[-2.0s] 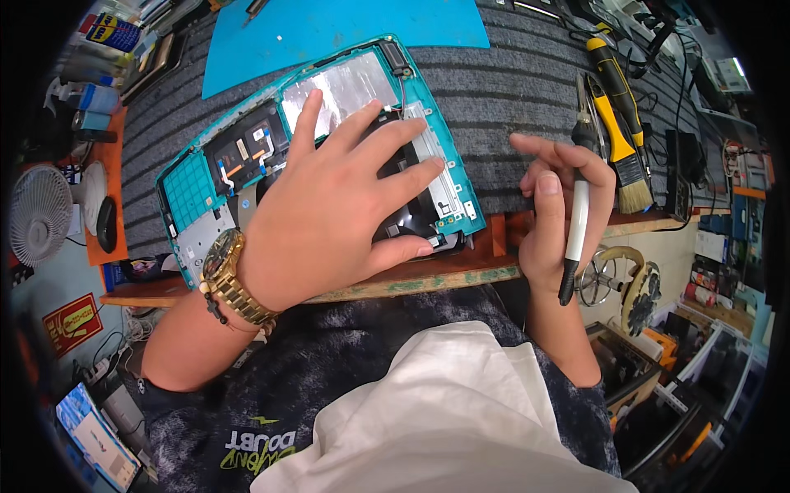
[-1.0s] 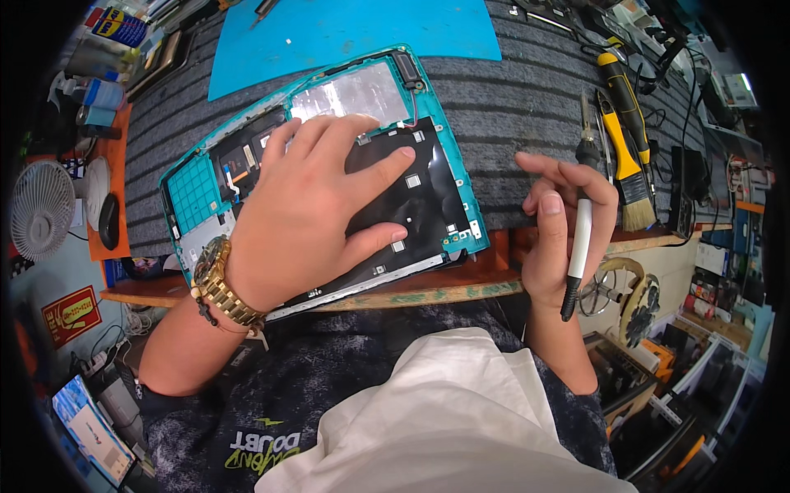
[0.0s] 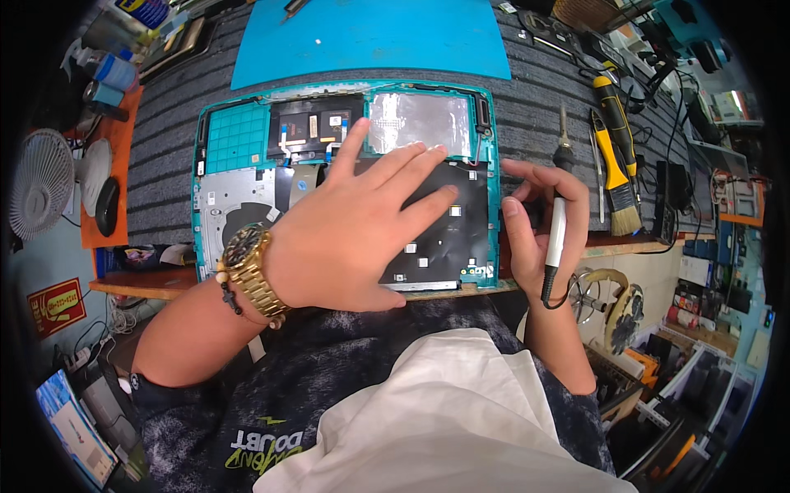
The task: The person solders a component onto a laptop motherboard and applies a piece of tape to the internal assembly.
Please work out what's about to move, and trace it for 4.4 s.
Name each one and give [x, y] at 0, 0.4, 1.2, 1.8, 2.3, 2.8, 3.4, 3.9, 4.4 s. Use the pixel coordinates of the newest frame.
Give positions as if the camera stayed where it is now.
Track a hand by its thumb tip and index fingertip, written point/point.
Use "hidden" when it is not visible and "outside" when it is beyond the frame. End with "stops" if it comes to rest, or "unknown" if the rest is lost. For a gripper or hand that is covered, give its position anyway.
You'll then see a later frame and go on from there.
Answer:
white-handled soldering iron: [560, 195] [535, 180] [527, 172] [521, 175] [533, 179] [580, 173] [546, 130] [521, 80] [524, 97]
left hand: [395, 287]/[446, 194] [390, 285]/[429, 156] [387, 282]/[403, 140] [393, 270]/[449, 152] [395, 271]/[449, 158] [399, 269]/[449, 161] [402, 266]/[445, 161] stops
right hand: [501, 200]/[527, 168] [480, 198]/[504, 161] [483, 179]/[491, 159] [481, 189]/[485, 165] [485, 177]/[496, 161] [533, 164]/[560, 132] [491, 144]/[509, 106] [475, 102]/[483, 63] [478, 149]/[489, 84]

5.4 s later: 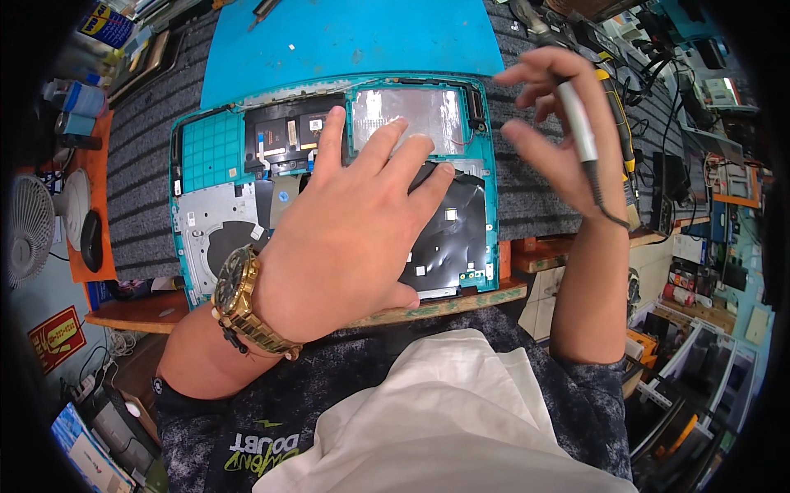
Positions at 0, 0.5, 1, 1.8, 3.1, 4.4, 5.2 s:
white-handled soldering iron: [565, 90] [516, 91] [592, 75] [575, 90] [561, 216] [554, 218] [553, 218]
right hand: [496, 129]/[521, 57] [466, 137]/[476, 65] [582, 63]/[565, 30] [556, 79]/[553, 71] [548, 214]/[557, 197] [534, 210]/[543, 202] [534, 212]/[542, 205]

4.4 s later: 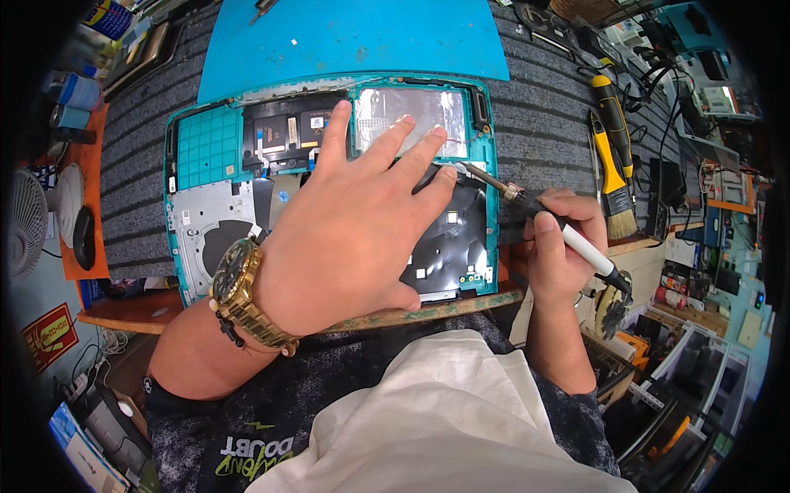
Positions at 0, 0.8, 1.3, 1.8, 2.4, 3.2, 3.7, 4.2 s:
white-handled soldering iron: [554, 222] [553, 222] [557, 220] [572, 89] [557, 85] [590, 139] [562, 206] [560, 207]
right hand: [534, 213]/[543, 205] [534, 215]/[542, 208] [547, 208]/[553, 203] [555, 71]/[550, 70] [536, 66]/[531, 69] [584, 121]/[577, 125] [551, 191]/[553, 190] [544, 193]/[547, 189]

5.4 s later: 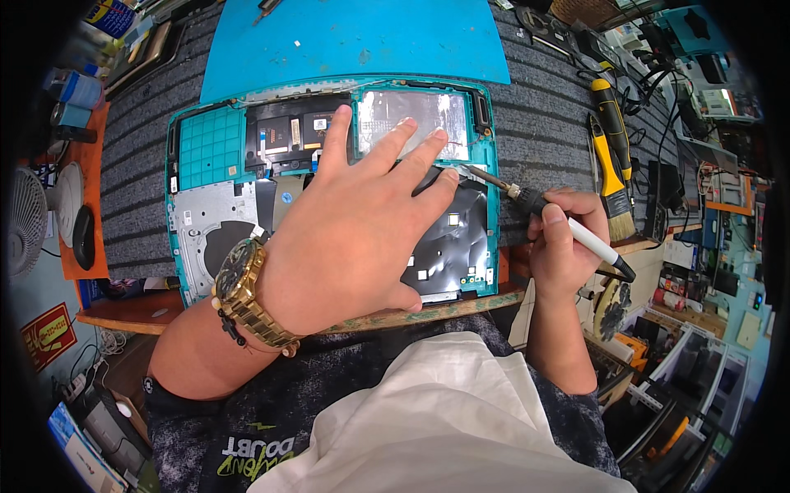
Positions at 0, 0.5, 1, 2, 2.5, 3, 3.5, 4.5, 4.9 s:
white-handled soldering iron: [558, 218] [556, 217] [557, 217] [557, 217] [553, 219] [568, 200] [518, 182] [563, 183] [550, 155]
right hand: [543, 207]/[549, 198] [541, 208]/[547, 198] [541, 207]/[547, 198] [542, 204]/[547, 199] [539, 207]/[543, 201] [499, 240]/[532, 179] [454, 304]/[495, 187] [477, 200]/[532, 160] [464, 184]/[517, 132]

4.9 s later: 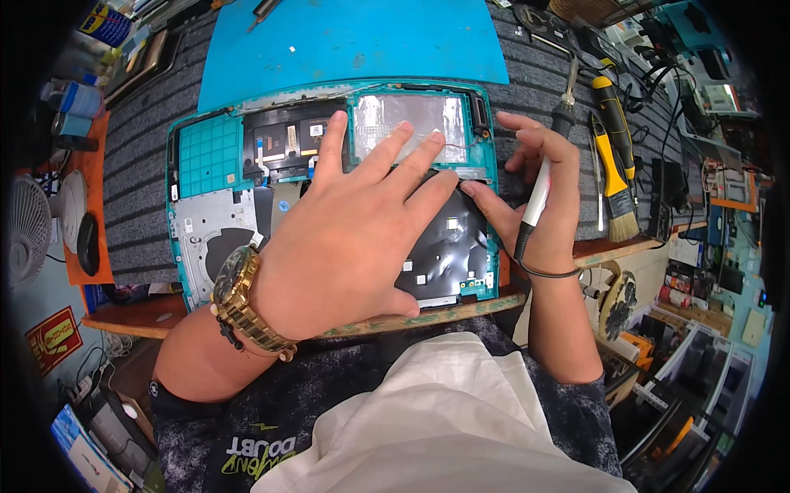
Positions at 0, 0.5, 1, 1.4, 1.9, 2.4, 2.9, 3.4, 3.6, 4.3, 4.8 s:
white-handled soldering iron: [549, 155] [550, 173] [514, 172] [515, 169] [529, 174] [528, 174] [528, 173] [524, 175] [523, 175] [491, 178] [466, 177]
left hand: [401, 297]/[447, 173] [395, 286]/[437, 155] [357, 248]/[382, 164] [353, 244]/[373, 170] [331, 226]/[334, 170] [345, 206]/[346, 173] [351, 188]/[352, 183] [356, 194]/[368, 176] [356, 193]/[374, 175] [365, 207]/[374, 190] [361, 213]/[375, 190]
right hand: [464, 186]/[515, 133] [475, 184]/[508, 154] [475, 194]/[471, 172] [472, 193]/[471, 174] [471, 189]/[485, 171] [472, 189]/[487, 170] [471, 189]/[485, 173] [467, 189]/[481, 174] [466, 190]/[480, 174] [451, 214]/[450, 193] [436, 221]/[428, 200]

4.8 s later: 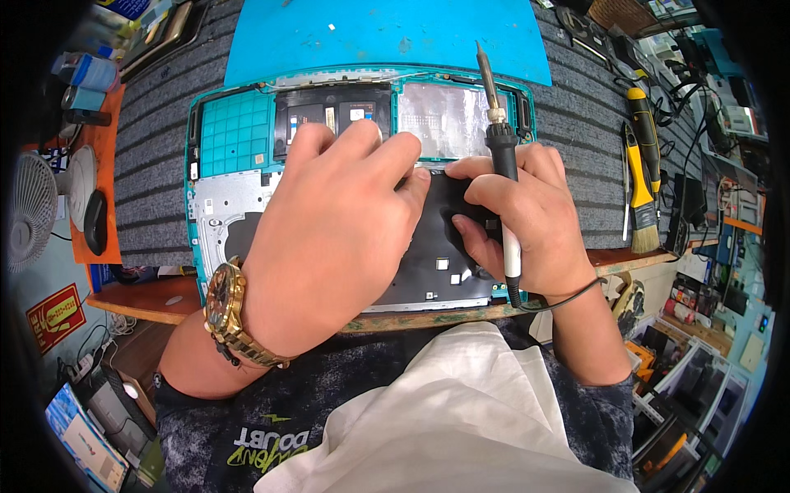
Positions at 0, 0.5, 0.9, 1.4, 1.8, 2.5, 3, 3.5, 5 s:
white-handled soldering iron: [506, 176] [508, 176] [507, 176] [513, 180] [619, 145] [574, 92] [567, 94] [590, 147] [535, 240]
left hand: [398, 205]/[413, 181] [391, 241]/[414, 183] [404, 260]/[418, 185] [440, 291]/[416, 187] [450, 296]/[421, 190] [428, 320]/[423, 188] [430, 321]/[423, 188] [433, 324]/[424, 190] [437, 325]/[422, 193]
right hand: [470, 218]/[469, 197] [469, 222]/[472, 200] [470, 223]/[470, 199] [476, 220]/[470, 198] [640, 169]/[606, 87] [547, 79]/[549, 64] [539, 84]/[543, 69] [561, 135]/[569, 116] [502, 235]/[518, 213]

